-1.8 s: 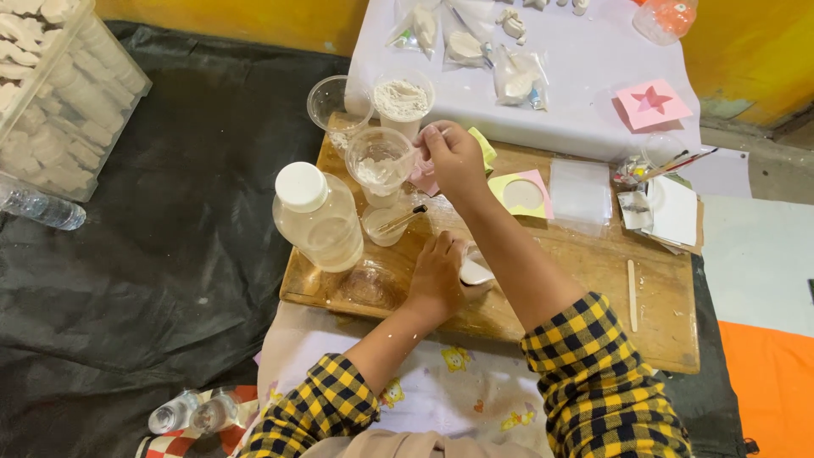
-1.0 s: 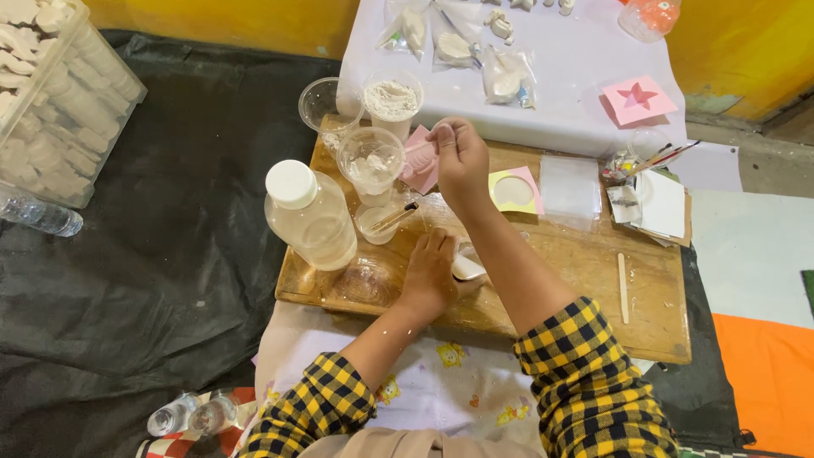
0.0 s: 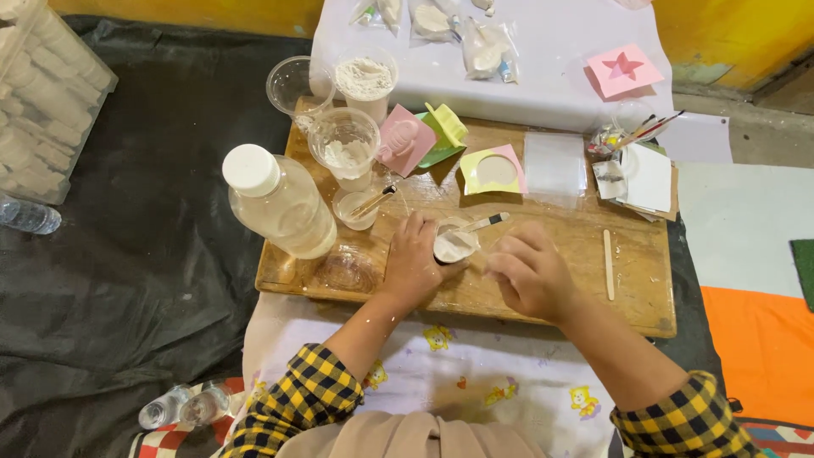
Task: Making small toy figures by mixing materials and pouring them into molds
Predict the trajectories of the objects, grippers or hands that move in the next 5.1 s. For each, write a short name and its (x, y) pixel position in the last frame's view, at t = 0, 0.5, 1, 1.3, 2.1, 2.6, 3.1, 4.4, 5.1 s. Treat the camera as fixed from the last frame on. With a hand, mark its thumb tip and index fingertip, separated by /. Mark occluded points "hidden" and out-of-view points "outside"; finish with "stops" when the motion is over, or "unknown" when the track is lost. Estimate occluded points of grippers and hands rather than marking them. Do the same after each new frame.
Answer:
thin wooden stirring brush: (477, 225) (470, 228) (464, 232) (450, 241) (466, 245) (466, 248) (464, 252) (448, 237) (462, 251)
clear plastic spoon: (471, 253) (378, 139) hidden hidden hidden hidden hidden hidden hidden
left hand: (468, 267)/(440, 230) (466, 267)/(439, 232) (466, 266)/(440, 234) (470, 266)/(440, 235) (467, 264)/(441, 231) (467, 265)/(439, 234) (469, 266)/(440, 234) (454, 254)/(435, 238) (472, 263)/(436, 240)
right hand: (487, 268)/(487, 269) (417, 105)/(406, 121) (476, 228)/(492, 220) (468, 221)/(474, 229) (479, 244)/(484, 250) (490, 244)/(486, 249) (489, 240)/(484, 249) (476, 234)/(470, 245) (489, 234)/(482, 245)

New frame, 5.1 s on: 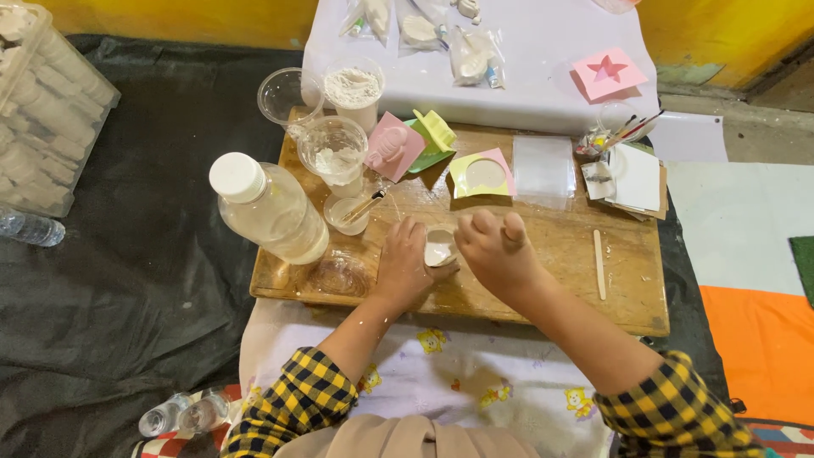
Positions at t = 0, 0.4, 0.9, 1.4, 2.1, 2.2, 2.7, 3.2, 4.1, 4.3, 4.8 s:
thin wooden stirring brush: (452, 252) (439, 235) (434, 238) (439, 232) (449, 248) stops
clear plastic spoon: hidden hidden hidden hidden hidden hidden (345, 146) (379, 138) (430, 201) (349, 143) hidden
right hand: (478, 235)/(472, 246) (466, 227)/(464, 237) (460, 229)/(456, 239) (463, 230)/(461, 240) (387, 191)/(386, 148) (362, 177)/(359, 134) (364, 125)/(360, 145) (436, 111)/(416, 123) (486, 200)/(468, 210) (390, 123)/(375, 128) (468, 237)/(480, 226)

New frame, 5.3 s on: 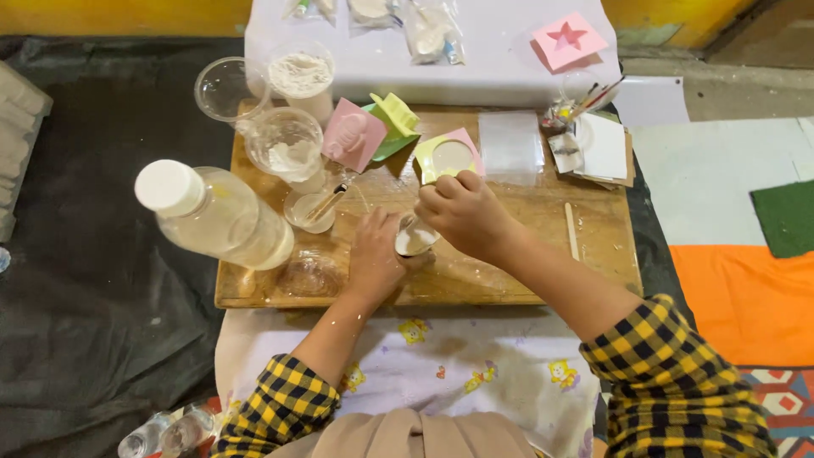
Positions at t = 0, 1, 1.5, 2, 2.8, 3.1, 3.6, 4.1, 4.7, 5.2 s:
thin wooden stirring brush: (411, 224) (415, 233) (423, 241) (421, 244) (428, 241) (410, 243) (418, 245) (416, 245) (423, 220) (406, 229)
right hand: (432, 201)/(435, 211) (429, 231)/(436, 238) (438, 240)/(437, 244) (442, 238)/(447, 248) (463, 227)/(458, 242) (423, 240)/(426, 247) (433, 231)/(437, 243) (430, 233)/(439, 243) (450, 216)/(448, 220) (425, 229)/(420, 238)

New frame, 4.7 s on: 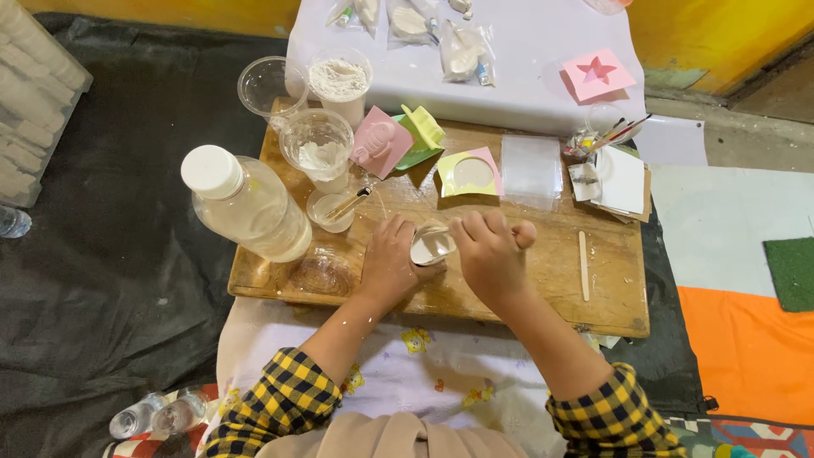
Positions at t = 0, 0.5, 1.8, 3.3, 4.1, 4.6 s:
thin wooden stirring brush: (439, 232) (421, 238) (432, 255) (446, 233) (446, 233) (445, 240)
pink star silicone mold: (596, 74) (596, 74) (596, 74) outside (559, 234) (565, 241)
right hand: (466, 230)/(464, 234) (441, 239)/(435, 248) (450, 240)/(454, 248) outside (506, 234)/(518, 205) (467, 234)/(472, 240)

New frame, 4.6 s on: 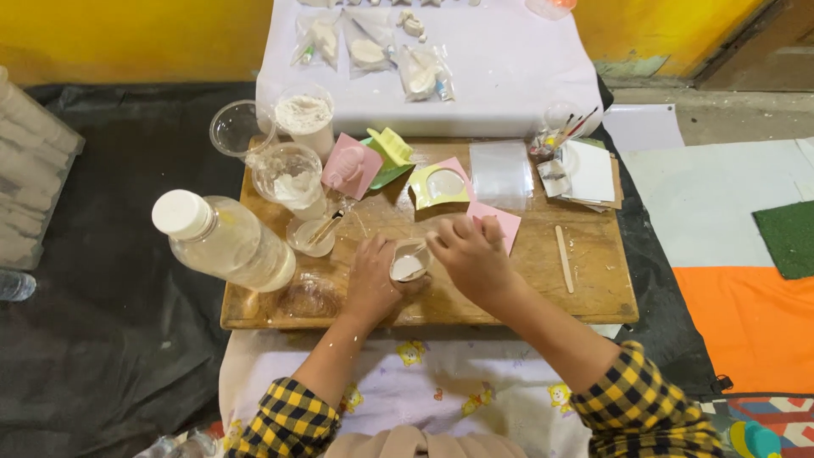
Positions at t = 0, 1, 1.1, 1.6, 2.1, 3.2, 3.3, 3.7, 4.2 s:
small clear mixing cup: (410, 261) (407, 262) (409, 262) (409, 262) (408, 262) (409, 265) (412, 259) (432, 243) (456, 232)
thin wooden stirring brush: (424, 251) (421, 259) (424, 266) (424, 269) (422, 268) (406, 248) (410, 241) (442, 240) (462, 227)
left hand: (429, 283)/(405, 253) (425, 281)/(403, 254) (426, 284)/(404, 254) (424, 286)/(404, 253) (426, 284)/(402, 250) (428, 285)/(412, 249) (429, 276)/(417, 245) (452, 253)/(441, 228) (470, 256)/(459, 218)
right hand: (440, 241)/(445, 247) (445, 243)/(445, 252) (433, 253)/(444, 259) (441, 258)/(439, 264) (446, 255)/(432, 256) (429, 241)/(429, 252) (434, 229)/(432, 242) (448, 234)/(453, 227) (484, 214)/(477, 221)

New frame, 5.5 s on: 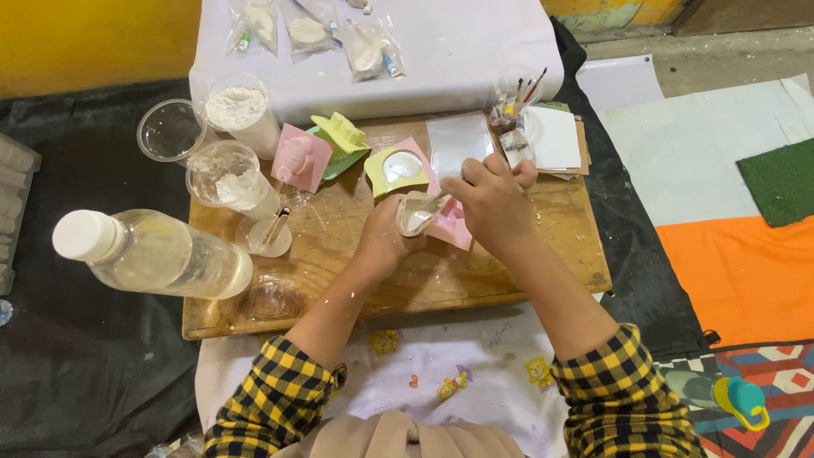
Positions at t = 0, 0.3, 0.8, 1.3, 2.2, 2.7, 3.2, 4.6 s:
thin wooden stirring brush: (430, 209) (423, 218) (432, 205) (437, 204) (441, 203) (440, 202) (441, 202) (449, 198)
right hand: (463, 190)/(451, 193) (445, 198)/(436, 206) (465, 190)/(455, 197) (462, 195)/(453, 199) (461, 195)/(455, 199) (462, 192)/(455, 197) stops

